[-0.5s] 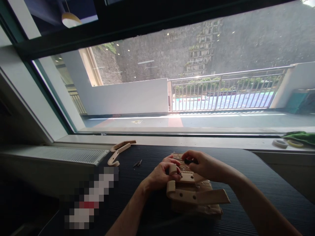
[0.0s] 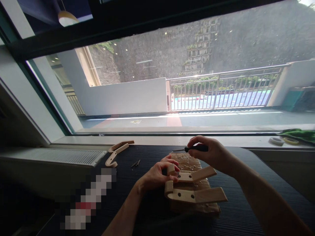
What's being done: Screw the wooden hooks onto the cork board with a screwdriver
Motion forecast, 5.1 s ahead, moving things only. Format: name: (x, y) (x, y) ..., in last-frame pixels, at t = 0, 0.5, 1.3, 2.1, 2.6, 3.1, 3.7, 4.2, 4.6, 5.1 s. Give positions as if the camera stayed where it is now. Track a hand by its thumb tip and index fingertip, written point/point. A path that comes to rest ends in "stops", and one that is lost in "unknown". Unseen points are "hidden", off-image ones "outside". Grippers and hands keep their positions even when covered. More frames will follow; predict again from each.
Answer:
black-handled screwdriver: (193, 148) (189, 154) (185, 159) (185, 158) (185, 158) (183, 157) (183, 157) (182, 157) stops
left hand: (178, 183)/(180, 172) (174, 172)/(178, 175) (175, 170)/(180, 178) (172, 169)/(179, 178) stops
right hand: (188, 152)/(188, 148) (185, 149)/(187, 150) (180, 156)/(182, 157) (180, 154)/(183, 155) (180, 157)/(181, 158) (180, 155)/(181, 155) (179, 155)/(180, 153) (179, 156)/(175, 151) (178, 156)/(174, 148) (178, 155)/(175, 147)

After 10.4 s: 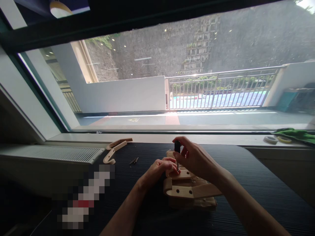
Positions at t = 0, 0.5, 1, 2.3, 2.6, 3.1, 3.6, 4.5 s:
left hand: (171, 164)/(179, 175) (171, 165)/(179, 175) (171, 165)/(178, 175) (179, 178)/(181, 170) (179, 175)/(181, 172) (181, 178)/(182, 173) (172, 158)/(179, 169) (178, 164)/(180, 175)

